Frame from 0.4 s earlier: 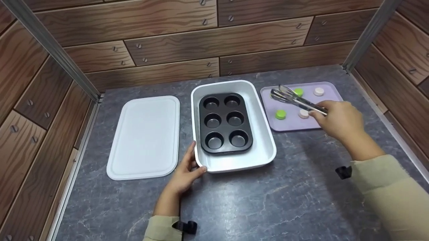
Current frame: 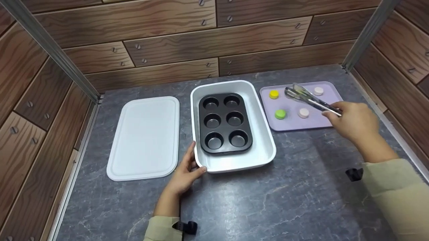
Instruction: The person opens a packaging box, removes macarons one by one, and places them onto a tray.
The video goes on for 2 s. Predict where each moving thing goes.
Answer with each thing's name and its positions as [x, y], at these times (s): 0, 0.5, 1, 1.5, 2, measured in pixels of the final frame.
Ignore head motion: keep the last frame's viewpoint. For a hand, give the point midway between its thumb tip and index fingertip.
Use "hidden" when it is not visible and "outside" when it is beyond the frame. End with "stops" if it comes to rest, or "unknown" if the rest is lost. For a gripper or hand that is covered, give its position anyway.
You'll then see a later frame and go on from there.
metal tongs: [312, 100] [334, 104] [341, 111] [343, 115] [344, 116]
pale purple macaron: [294, 92] [317, 94] [324, 101] [328, 108] [330, 108]
right hand: [329, 114] [351, 117] [357, 124] [359, 128] [361, 130]

